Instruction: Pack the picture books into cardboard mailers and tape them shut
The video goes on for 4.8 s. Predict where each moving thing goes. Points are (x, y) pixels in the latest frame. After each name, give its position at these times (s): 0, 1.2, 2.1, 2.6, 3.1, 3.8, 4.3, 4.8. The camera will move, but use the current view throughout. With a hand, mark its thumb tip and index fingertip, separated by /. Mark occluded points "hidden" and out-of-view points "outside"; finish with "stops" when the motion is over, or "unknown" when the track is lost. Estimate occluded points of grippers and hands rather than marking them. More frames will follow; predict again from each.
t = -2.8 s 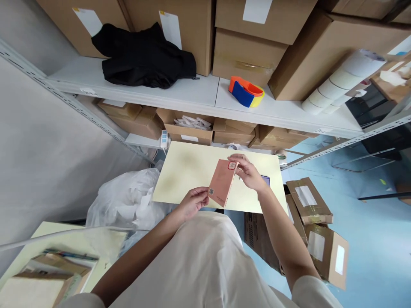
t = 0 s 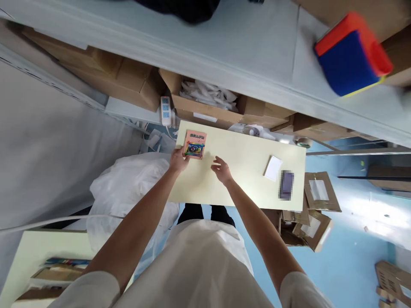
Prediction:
orange and blue tape dispenser: (352, 56) (362, 88) (261, 179) stops
right hand: (210, 166)/(213, 157) (367, 126)/(379, 106) (262, 190)/(265, 181) (272, 198)/(278, 188) (248, 212)/(241, 209) outside outside outside

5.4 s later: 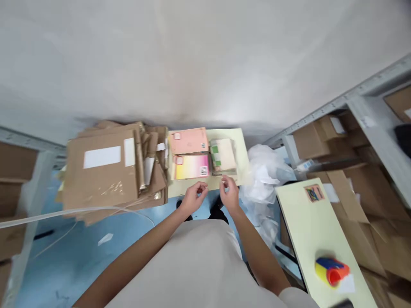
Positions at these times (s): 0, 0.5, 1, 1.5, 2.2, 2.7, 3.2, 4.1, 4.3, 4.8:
pink picture book: (315, 193) (315, 193) (315, 193) (315, 193) (315, 193) (315, 193) (313, 193) (306, 234) (305, 234) (309, 233)
white foam wrapping sheet: hidden hidden (281, 181) (334, 210) (311, 218) (308, 215) stops
left hand: (207, 190)/(207, 188) (269, 183)/(264, 178) (284, 195)/(284, 168) (302, 190)/(294, 177) (306, 192)/(298, 190) (303, 191)/(296, 176) (311, 194)/(306, 190) (293, 233)/(302, 229) stops
right hand: (221, 184)/(220, 177) (263, 179)/(267, 171) (284, 185)/(281, 183) (361, 233)/(352, 225) (324, 249)/(318, 250) (314, 239)/(319, 237) (312, 200)/(311, 198) (301, 242)/(309, 244) (304, 239)/(306, 246) (309, 237)/(313, 239)

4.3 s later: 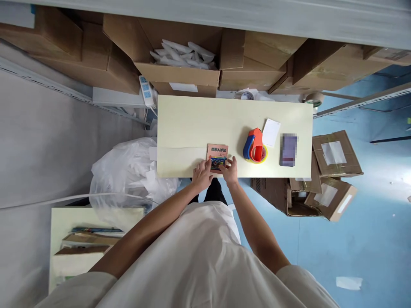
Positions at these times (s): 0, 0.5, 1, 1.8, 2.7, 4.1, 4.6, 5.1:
pink picture book: (217, 158) (215, 158) (215, 159) (209, 158) (203, 158) (183, 160) (172, 131) (163, 116)
white foam wrapping sheet: (191, 162) (191, 162) (189, 162) (208, 158) (203, 159) (182, 162) (171, 132) (162, 118)
left hand: (211, 176)/(210, 161) (211, 178)/(210, 161) (209, 178)/(209, 161) (202, 165)/(204, 161) (204, 156)/(208, 160) (179, 165)/(178, 165) unknown
right hand: (220, 166)/(231, 156) (215, 168)/(222, 156) (222, 163)/(222, 159) (206, 170)/(205, 162) (203, 170)/(206, 159) (197, 171)/(200, 162) (186, 149)/(187, 139) (181, 140)/(183, 129)

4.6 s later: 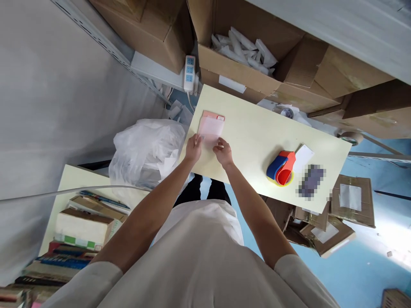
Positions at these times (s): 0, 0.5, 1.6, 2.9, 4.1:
pink picture book: (211, 127) (211, 113) stops
white foam wrapping sheet: (211, 129) (210, 114) stops
right hand: (214, 148)/(217, 138) (213, 138)/(218, 127) outside/(108, 297) outside outside/(168, 289)

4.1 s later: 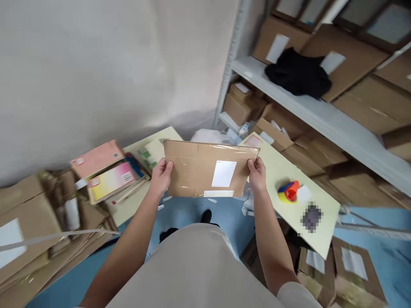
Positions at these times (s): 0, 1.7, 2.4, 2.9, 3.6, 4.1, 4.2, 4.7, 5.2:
orange and blue tape dispenser: (288, 191) (288, 191) (288, 191) (288, 191) (293, 188) (316, 174) (303, 166) (299, 167) (299, 168)
cardboard mailer box with white labels: (209, 169) (298, 156) (293, 158) (288, 157) (288, 158) (287, 159) (286, 159) (288, 155) (288, 155)
left hand: (174, 163)/(175, 162) (272, 156)/(271, 149) (273, 160)/(271, 152) (267, 153)/(265, 141) (272, 165)/(276, 154) (272, 164)/(277, 156) (272, 164)/(277, 156) (291, 150)/(288, 157) (294, 153)/(288, 155)
right hand: (250, 161)/(248, 158) (302, 177)/(302, 174) (285, 183)/(289, 172) (289, 171)/(303, 164) (289, 184)/(288, 188) (333, 172)/(329, 181) (323, 162)/(322, 173) (314, 161)/(313, 171) (314, 162)/(314, 173)

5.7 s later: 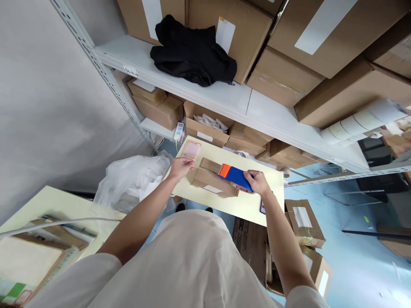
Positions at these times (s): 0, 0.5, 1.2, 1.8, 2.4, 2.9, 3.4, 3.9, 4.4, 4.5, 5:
orange and blue tape dispenser: (236, 178) (234, 175) (261, 178) (265, 177) (266, 183) (248, 184) (251, 187) stops
cardboard mailer box with white labels: (214, 179) (216, 179) (220, 175) (221, 174) (217, 179) (211, 180) (208, 179) (218, 183) (216, 181) (216, 181) (220, 187)
left hand: (199, 162)/(195, 164) (198, 166)/(192, 162) (204, 186)/(213, 159) (234, 197)/(237, 170) (227, 198)/(234, 183) (226, 197)/(231, 182) (200, 179)/(194, 164) (200, 168)/(199, 163) (196, 180)/(195, 173) (192, 197)/(193, 179) (196, 168)/(195, 160)
right hand: (244, 172)/(252, 182) (241, 171)/(249, 181) (258, 177)/(264, 186) (256, 182)/(260, 190) (254, 187)/(256, 193) (240, 189)/(242, 195) (237, 201)/(243, 193) (239, 179)/(238, 178) (236, 199)/(235, 190) (231, 209)/(234, 196) (249, 195)/(250, 190)

